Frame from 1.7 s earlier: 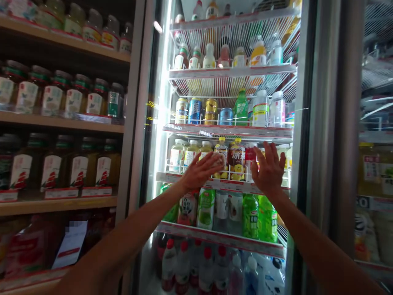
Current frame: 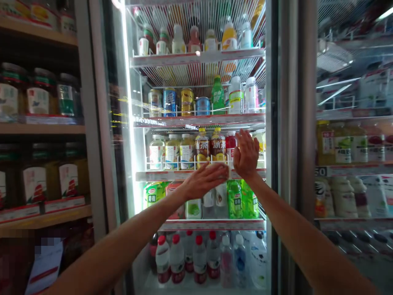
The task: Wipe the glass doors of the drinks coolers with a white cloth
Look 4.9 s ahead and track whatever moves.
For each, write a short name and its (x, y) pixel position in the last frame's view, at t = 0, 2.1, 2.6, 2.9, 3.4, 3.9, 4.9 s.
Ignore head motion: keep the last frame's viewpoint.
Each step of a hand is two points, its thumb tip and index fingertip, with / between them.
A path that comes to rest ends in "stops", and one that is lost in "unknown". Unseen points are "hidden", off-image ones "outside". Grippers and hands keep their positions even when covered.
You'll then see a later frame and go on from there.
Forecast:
white cloth: (220, 170) (250, 127) (249, 143) (229, 204) (232, 202) (255, 195) (230, 209)
right hand: (237, 149)/(236, 132) (252, 145)/(251, 132) (250, 161)/(246, 148) (239, 200)/(228, 191) (242, 202)/(232, 195) (262, 206)/(253, 195) (233, 220)/(231, 206)

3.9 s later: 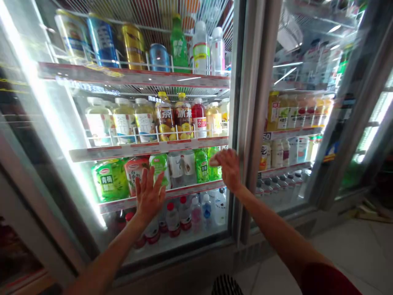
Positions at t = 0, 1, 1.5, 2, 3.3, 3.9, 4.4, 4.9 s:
white cloth: (218, 159) (196, 174) (206, 161) (196, 171) (194, 174) (229, 164) (218, 165) (181, 211)
left hand: (164, 186)/(164, 172) (197, 182)/(187, 170) (184, 176)/(175, 162) (178, 195)/(179, 183) (171, 200)/(176, 188) (169, 216)/(175, 205) (169, 227)/(176, 216) (183, 220)/(183, 212)
right hand: (223, 167)/(216, 159) (198, 183)/(196, 172) (214, 162)/(213, 150) (203, 175)/(196, 167) (198, 183)/(189, 175) (221, 180)/(217, 170) (210, 187)/(205, 178) (189, 213)/(181, 204)

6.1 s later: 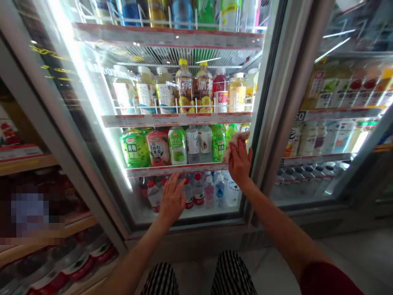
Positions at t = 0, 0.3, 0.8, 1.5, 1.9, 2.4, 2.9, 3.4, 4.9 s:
white cloth: (236, 143) (237, 180) (239, 178) (185, 188) (172, 186) (145, 182) (101, 162) (142, 159) (252, 152)
left hand: (181, 193)/(185, 181) (183, 197)/(187, 184) (173, 199)/(174, 184) (165, 202)/(166, 185) (155, 205)/(155, 188) (137, 204)/(135, 188) (113, 213)/(105, 197) (119, 208)/(112, 192) (191, 187)/(196, 171)
right hand: (229, 163)/(230, 151) (233, 188)/(234, 177) (232, 190)/(235, 178) (193, 187)/(184, 180) (181, 191)/(169, 186) (155, 191)/(141, 185) (115, 186)/(102, 178) (147, 180)/(135, 173) (241, 170)/(245, 157)

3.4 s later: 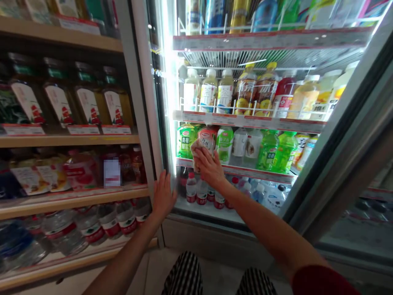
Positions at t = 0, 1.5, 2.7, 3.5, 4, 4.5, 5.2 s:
white cloth: (198, 151) (320, 168) (283, 141) (199, 139) (189, 141) (177, 138) (240, 155)
left hand: (173, 188)/(170, 173) (237, 188)/(245, 174) (275, 158)/(280, 147) (212, 153)/(207, 140) (200, 154)/(193, 142) (191, 150)/(180, 139) (228, 164)/(232, 153)
right hand: (200, 171)/(192, 162) (299, 185)/(310, 172) (286, 163)/(298, 148) (281, 164)/(290, 150) (277, 162)/(286, 148) stops

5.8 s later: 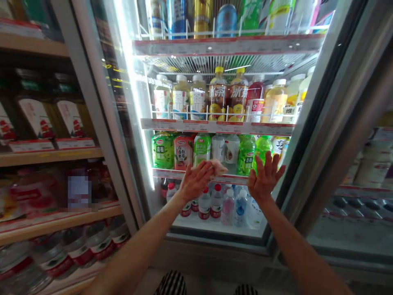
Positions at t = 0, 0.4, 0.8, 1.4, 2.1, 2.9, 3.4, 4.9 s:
white cloth: (216, 168) (204, 158) (159, 148) (207, 162) (202, 165) (198, 156) (205, 149) (220, 137)
left hand: (203, 177)/(208, 166) (199, 171)/(198, 158) (175, 162)/(163, 150) (200, 174)/(201, 163) (197, 175)/(199, 164) (198, 171)/(196, 158) (203, 165)/(202, 152) (208, 152)/(212, 138)

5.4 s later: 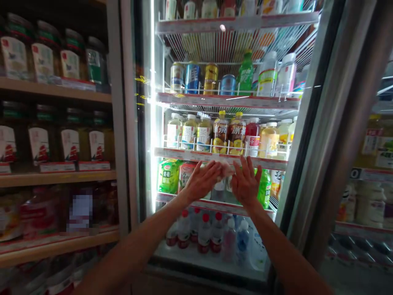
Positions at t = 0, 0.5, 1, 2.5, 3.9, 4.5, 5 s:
white cloth: (225, 170) (225, 165) (225, 154) (214, 134) (288, 174) (263, 185) (278, 200)
left hand: (210, 176)/(215, 166) (207, 169)/(215, 160) (208, 162)/(216, 152) (190, 157)/(183, 142) (199, 177)/(199, 162) (200, 177)/(199, 162) (201, 188)/(202, 175)
right hand: (233, 174)/(232, 161) (235, 175)/(232, 162) (237, 176)/(239, 161) (208, 148)/(207, 132) (261, 185)/(272, 173) (247, 197)/(255, 184) (256, 211)/(267, 199)

